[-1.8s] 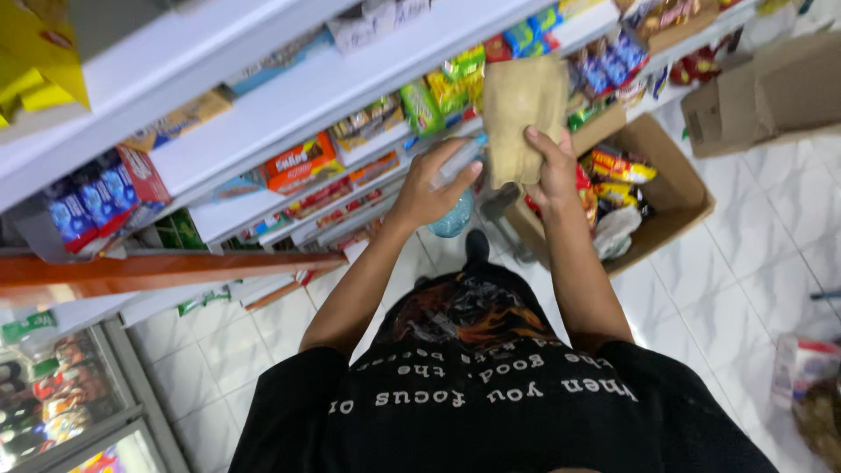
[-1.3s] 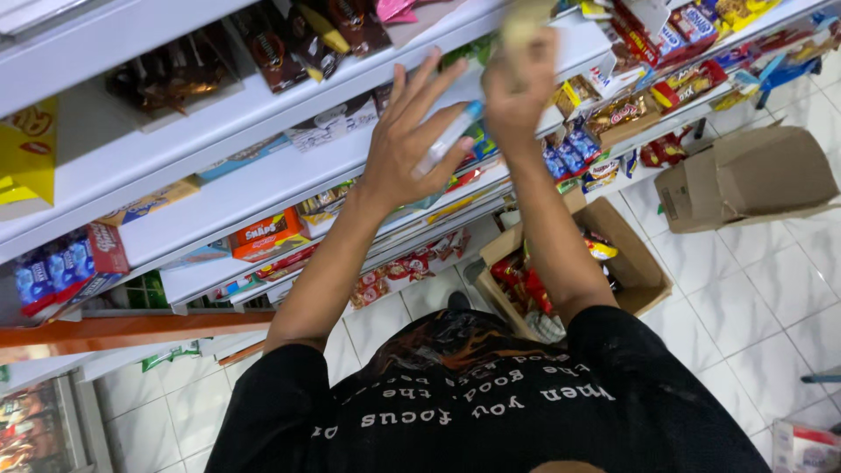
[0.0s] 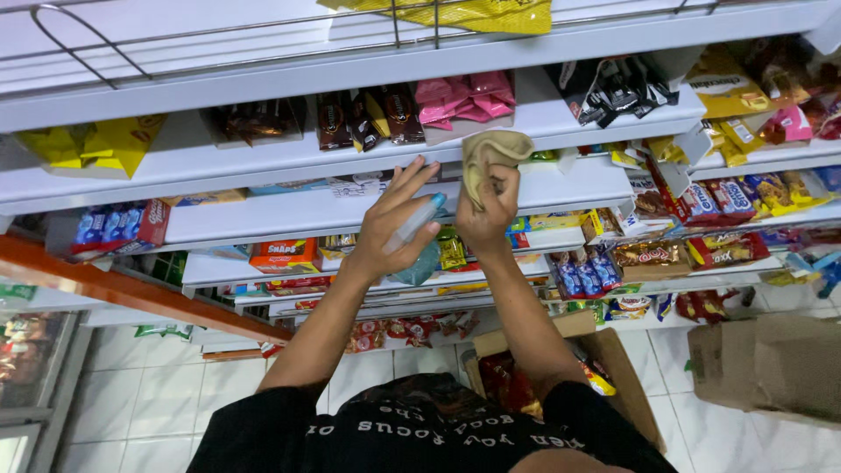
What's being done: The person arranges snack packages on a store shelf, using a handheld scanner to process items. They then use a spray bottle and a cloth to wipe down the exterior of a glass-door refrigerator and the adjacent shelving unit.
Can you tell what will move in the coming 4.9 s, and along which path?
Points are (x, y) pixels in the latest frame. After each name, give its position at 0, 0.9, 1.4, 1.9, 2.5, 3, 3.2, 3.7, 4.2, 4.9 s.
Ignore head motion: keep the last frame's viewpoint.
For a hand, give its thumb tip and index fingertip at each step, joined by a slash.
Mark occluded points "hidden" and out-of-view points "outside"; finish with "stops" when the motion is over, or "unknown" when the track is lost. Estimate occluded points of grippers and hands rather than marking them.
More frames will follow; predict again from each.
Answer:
blue spray bottle: (415, 246) (154, 292) (31, 321) (67, 311) (242, 280) (370, 266) (375, 269) (410, 282) (451, 279) (456, 277)
folded tan cloth: (493, 162) (224, 179) (62, 205) (90, 210) (289, 185) (451, 180) (450, 185) (524, 206) (576, 210) (582, 205)
left hand: (437, 226)/(439, 205) (159, 260)/(161, 239) (17, 286)/(31, 269) (53, 278)/(70, 256) (255, 254)/(264, 239) (396, 248)/(408, 228) (395, 257)/(403, 238) (440, 275)/(446, 256) (490, 266)/(495, 247) (488, 263)/(491, 248)
right hand: (470, 181)/(472, 172) (239, 209)/(203, 188) (94, 231)/(42, 219) (115, 244)/(67, 227) (295, 215)/(276, 194) (443, 192)/(434, 175) (448, 209)/(442, 193) (527, 239)/(527, 200) (561, 235)/(577, 203) (565, 235)/(585, 201)

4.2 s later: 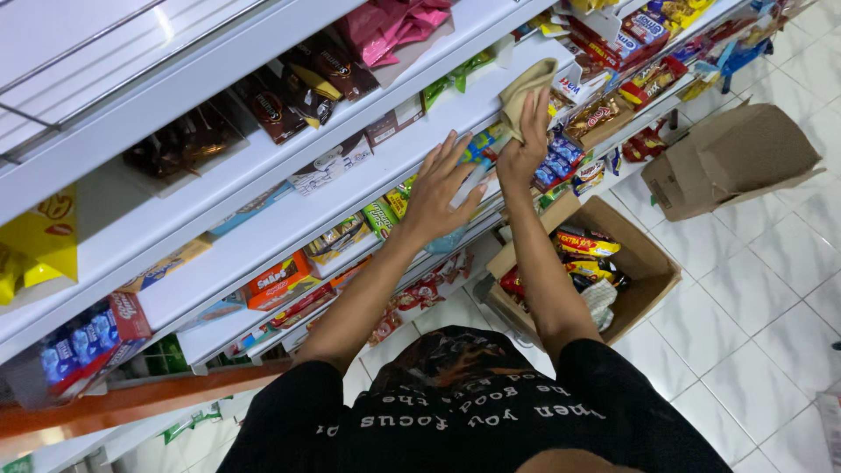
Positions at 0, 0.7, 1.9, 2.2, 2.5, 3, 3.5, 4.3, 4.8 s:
blue spray bottle: (451, 218) (454, 214) (198, 412) (231, 371) (304, 321) (407, 257) (457, 215) (425, 232) (317, 326)
folded tan cloth: (527, 99) (530, 91) (191, 314) (231, 289) (318, 238) (462, 150) (480, 132) (457, 142) (302, 260)
left hand: (481, 187)/(476, 168) (477, 186)/(472, 171) (185, 385)/(163, 377) (217, 348)/(199, 339) (302, 297)/(290, 282) (418, 231)/(415, 217) (476, 194)/(474, 173) (437, 213)/(433, 196) (306, 312)/(294, 303)
right hand: (522, 129)/(526, 90) (526, 128)/(532, 85) (215, 335)/(176, 340) (259, 309)/(219, 311) (333, 259)/(300, 252) (474, 179)/(449, 157) (491, 163)/(473, 143) (466, 172)/(451, 144) (338, 273)/(301, 270)

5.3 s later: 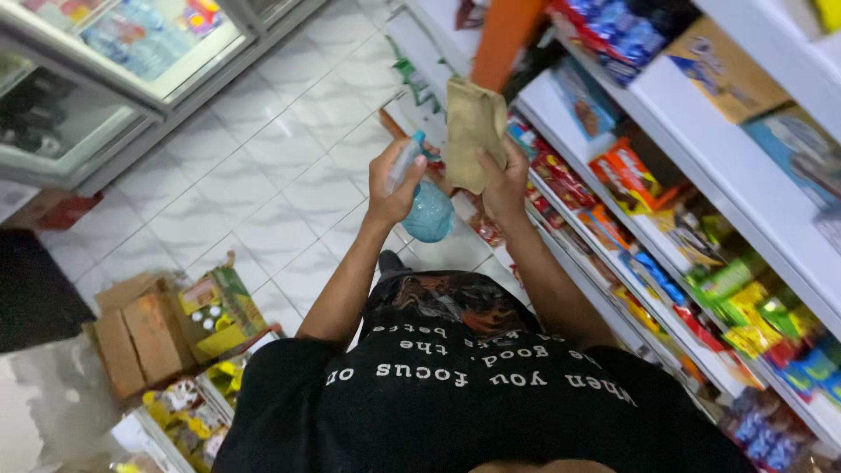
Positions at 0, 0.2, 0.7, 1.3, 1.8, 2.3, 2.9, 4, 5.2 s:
blue spray bottle: (419, 194) (327, 189) (203, 138) (83, 19) outside outside outside outside outside
folded tan cloth: (476, 134) (391, 111) (249, 62) outside outside outside outside outside outside
left hand: (423, 157)/(426, 147) (325, 143)/(330, 139) (186, 84)/(199, 91) outside outside outside outside outside outside
right hand: (479, 151)/(484, 131) (398, 120)/(402, 95) (257, 62)/(253, 41) outside outside outside outside outside outside

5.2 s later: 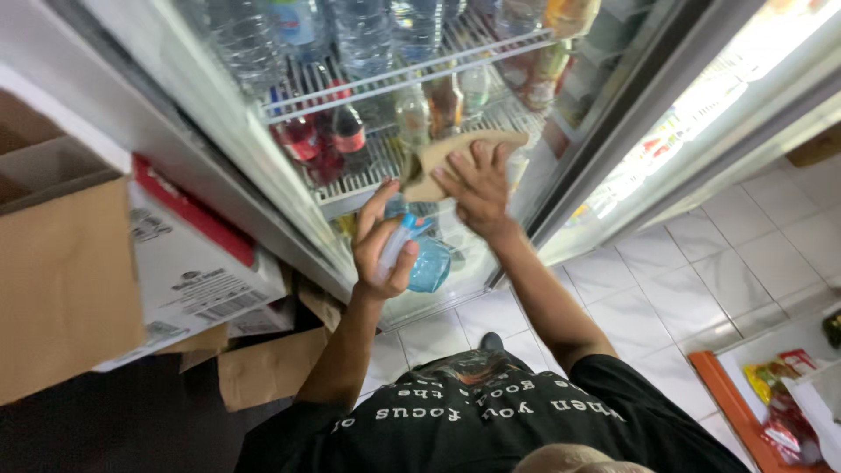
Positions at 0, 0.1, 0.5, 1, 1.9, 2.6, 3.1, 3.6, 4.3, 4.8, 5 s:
blue spray bottle: (415, 256) (430, 255) (471, 239) (490, 233) (424, 261) (367, 296) (383, 292) (443, 271) (511, 245) (449, 265) (397, 280)
folded tan cloth: (457, 163) (510, 148) (524, 149) (536, 154) (465, 157) (351, 225) (381, 227) (448, 200) (552, 165) (480, 176) (415, 177)
left hand: (414, 241)/(415, 218) (432, 239)/(434, 216) (482, 221)/(481, 203) (508, 213)/(503, 196) (428, 241)/(418, 220) (357, 287)/(343, 269) (373, 278)/(361, 261) (445, 255)/(438, 237) (527, 229)/(522, 211) (451, 249)/(444, 230) (391, 270)/(381, 244)
right hand: (464, 179)/(442, 167) (507, 159)/(497, 148) (524, 158)/(518, 141) (542, 171)/(535, 144) (467, 185)/(450, 149) (362, 234)/(318, 234) (390, 236)/(360, 236) (446, 210)/(433, 204) (540, 167)/(550, 154) (472, 200)/(464, 174) (417, 205)/(389, 187)

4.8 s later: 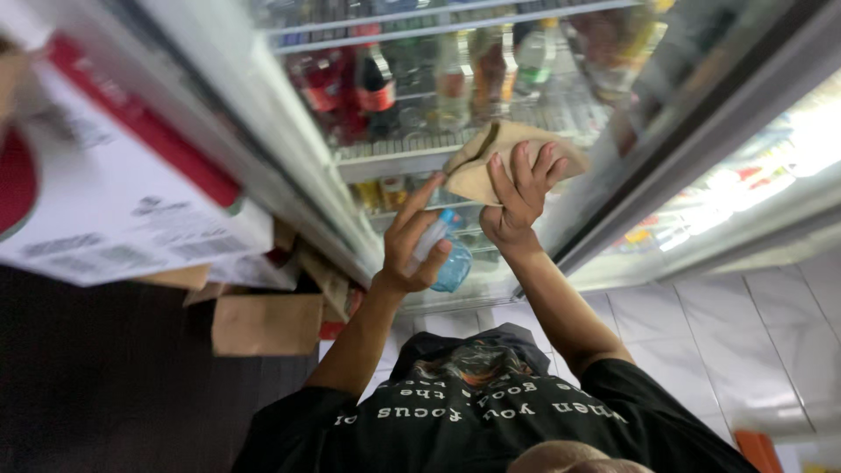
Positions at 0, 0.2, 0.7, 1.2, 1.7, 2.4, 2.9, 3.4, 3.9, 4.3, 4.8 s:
blue spray bottle: (443, 256) (378, 261) (334, 264) (393, 256) (466, 251) (379, 252) (341, 260) (348, 266) (406, 256) (473, 262) (435, 272)
folded tan cloth: (510, 162) (429, 147) (349, 155) (472, 149) (623, 148) (433, 177) (437, 191) (408, 200) (470, 174) (615, 162) (524, 189)
left hand: (447, 237)/(448, 214) (370, 247)/(372, 216) (325, 246)/(323, 216) (407, 239)/(404, 211) (502, 207)/(494, 204) (370, 232)/(371, 208) (328, 243)/(332, 223) (333, 254)/(336, 227) (410, 244)/(415, 217) (494, 249)/(495, 226) (445, 256)/(446, 238)
right hand: (496, 190)/(490, 156) (426, 181)/(395, 152) (334, 183)/(287, 157) (448, 171)/(425, 158) (614, 182)/(620, 134) (414, 214)/(404, 175) (425, 206)/(395, 197) (395, 229)/(370, 215) (453, 196)/(433, 184) (591, 193)/(595, 164) (498, 213)/(496, 184)

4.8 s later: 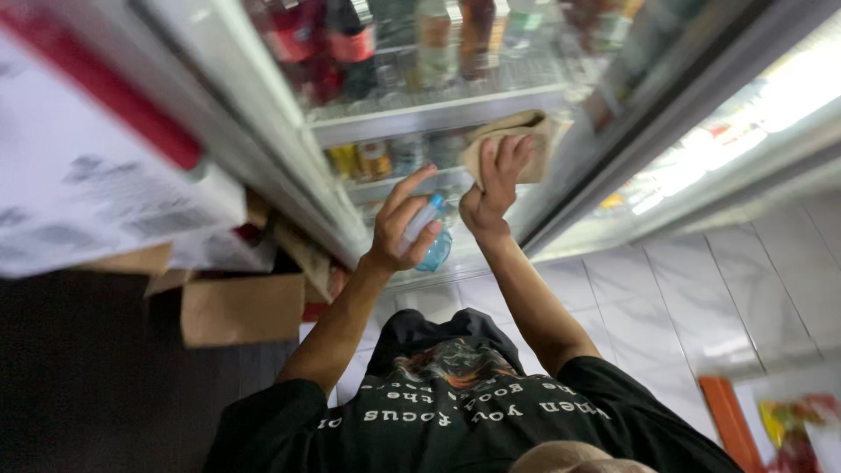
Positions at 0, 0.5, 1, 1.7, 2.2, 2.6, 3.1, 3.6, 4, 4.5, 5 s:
blue spray bottle: (427, 239) (326, 263) (440, 246) (566, 246) (748, 205) (753, 201) (836, 137) outside outside outside outside
folded tan cloth: (515, 147) (337, 185) (490, 173) (656, 224) (815, 155) (794, 158) outside outside outside outside outside
left hand: (438, 221)/(436, 202) (318, 249)/(306, 225) (454, 231)/(448, 213) (601, 224)/(606, 214) (796, 163)/(791, 160) (785, 161)/(777, 164) outside outside outside outside outside
right hand: (488, 175)/(486, 142) (327, 213)/(296, 199) (483, 192)/(463, 179) (664, 227)/(662, 221) (815, 169)/(802, 164) (802, 167)/(787, 160) outside outside outside outside outside

